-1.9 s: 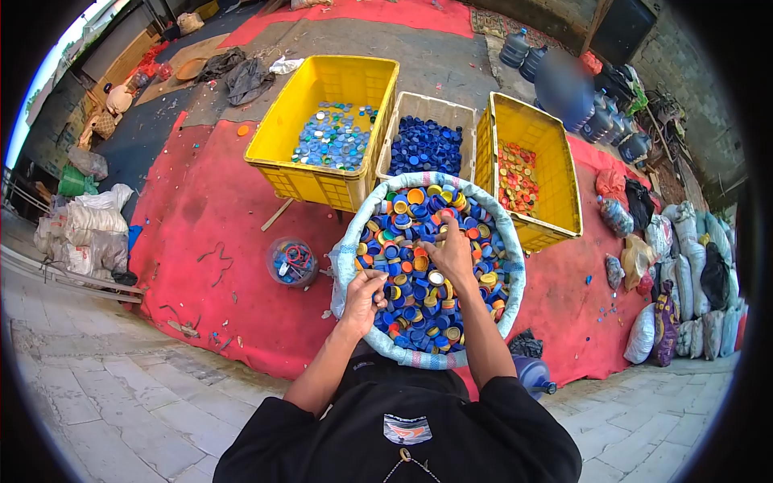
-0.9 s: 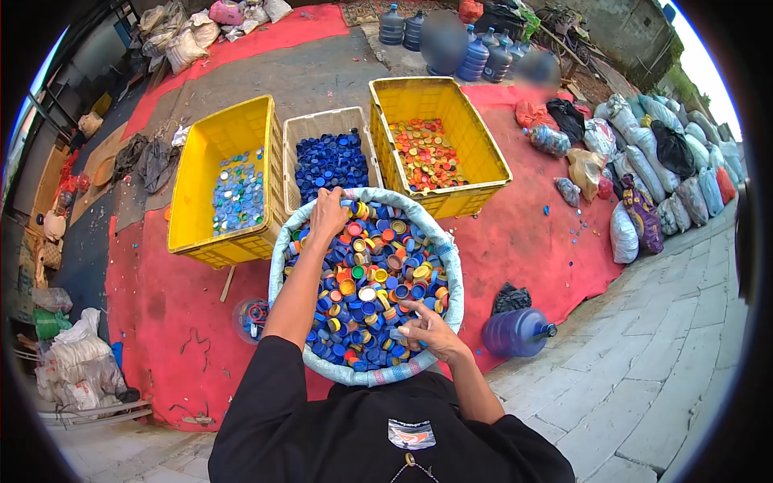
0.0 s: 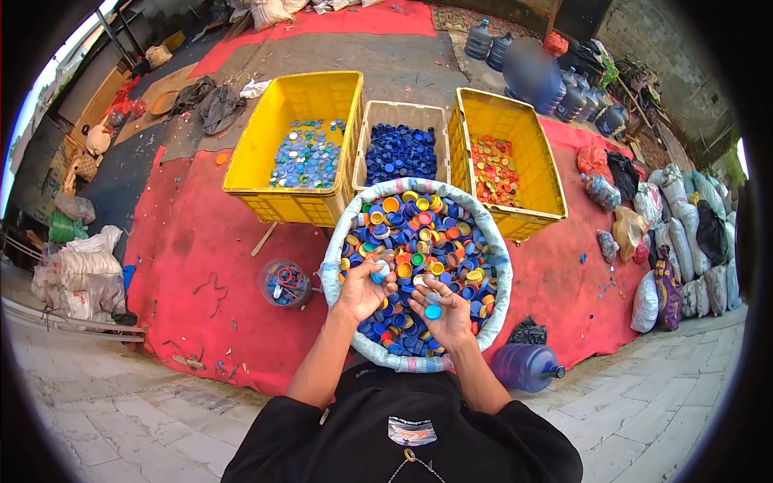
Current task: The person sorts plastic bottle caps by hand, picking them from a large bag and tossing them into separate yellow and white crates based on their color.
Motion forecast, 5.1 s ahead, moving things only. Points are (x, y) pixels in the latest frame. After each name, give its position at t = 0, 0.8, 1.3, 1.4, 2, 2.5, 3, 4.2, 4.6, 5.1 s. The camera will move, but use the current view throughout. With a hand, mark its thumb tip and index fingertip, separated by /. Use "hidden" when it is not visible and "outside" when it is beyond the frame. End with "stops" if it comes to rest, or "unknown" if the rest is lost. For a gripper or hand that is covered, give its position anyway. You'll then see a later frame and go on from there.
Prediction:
bunch of light blue bottle caps: (432, 307) (324, 205) hidden hidden hidden hidden hidden hidden hidden hidden
bunch of light blue bottle caps: (379, 273) (287, 200) hidden hidden hidden hidden hidden hidden hidden hidden
bunch of dark blue bottle caps: hidden hidden hidden hidden hidden hidden (340, 296) hidden hidden (354, 287)
bunch of dark blue bottle caps: hidden hidden hidden hidden hidden hidden hidden (455, 312) (453, 329) hidden
left hand: (380, 264)/(390, 256) (285, 204)/(290, 192) (288, 234)/(297, 232) (299, 247)/(309, 245) (372, 287)/(366, 266) (377, 289)/(372, 264) (330, 292)/(340, 278) (372, 276)/(367, 255) (380, 269)/(378, 249) (342, 265)/(359, 273)
right hand: (440, 297)/(426, 279) (322, 209)/(314, 192) (366, 257)/(369, 234) (394, 294)/(397, 268) (454, 315)/(455, 295) (450, 318)/(450, 300) (410, 298)/(408, 279) (462, 301)/(453, 287) (458, 319)/(452, 310) (426, 309)/(438, 295)

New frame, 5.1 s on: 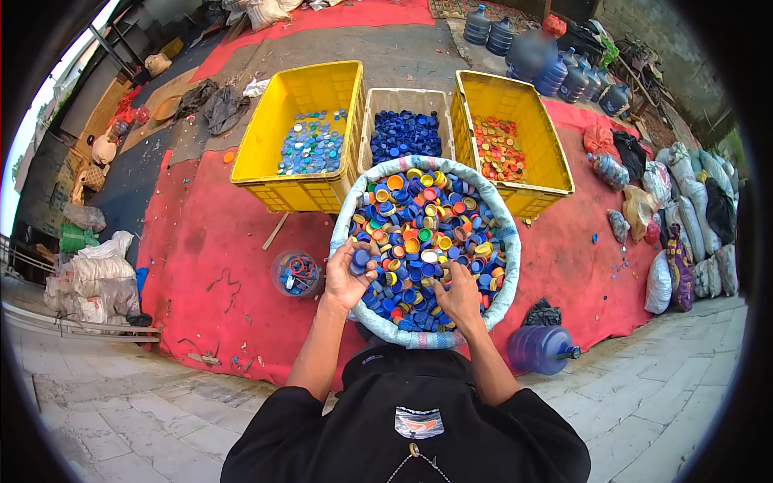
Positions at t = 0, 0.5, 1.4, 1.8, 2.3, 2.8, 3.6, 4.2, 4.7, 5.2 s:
bunch of dark blue bottle caps: (360, 261) (361, 299) (405, 276) (406, 157) hidden hidden hidden hidden hidden hidden
bunch of dark blue bottle caps: hidden hidden (447, 279) (450, 166) hidden hidden hidden hidden hidden hidden
bunch of orange bottle caps: hidden hidden hidden hidden hidden hidden (403, 271) (407, 283) (394, 297) (406, 298)
left hand: (348, 239)/(365, 246) (358, 282)/(362, 282) (407, 281)/(414, 269) (410, 159)/(415, 160) (365, 226)/(366, 225) (356, 271)/(358, 270) (392, 270)/(395, 263) (402, 267)/(414, 274) (401, 274)/(408, 272) (413, 275)/(420, 275)
right hand: (434, 282)/(446, 267) (418, 279)/(431, 261) (451, 293)/(444, 262) (449, 175)/(444, 160) (460, 255)/(461, 240) (408, 262)/(407, 243) (403, 280)/(405, 253) (429, 278)/(440, 253) (474, 283)/(471, 262) (461, 274)/(466, 251)

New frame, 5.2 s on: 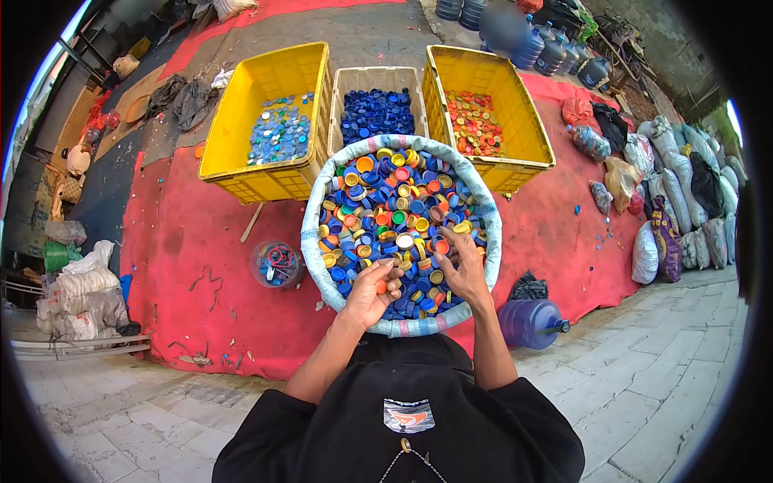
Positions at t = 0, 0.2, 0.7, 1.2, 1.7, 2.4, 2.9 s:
bunch of orange bottle caps: (382, 286) (384, 288) (406, 286) (429, 276) hidden hidden (419, 261)
left hand: (388, 262)/(396, 261) (393, 263)/(401, 263) (404, 270)/(387, 257) (384, 276)/(375, 280) (351, 272)/(345, 276) (369, 221)/(359, 211) (375, 216)/(363, 210)
right hand: (439, 257)/(443, 233) (418, 264)/(423, 250) (410, 268)/(401, 256) (428, 249)/(418, 248) (384, 220)/(386, 202) (400, 234)/(403, 226) (417, 258)/(418, 251)

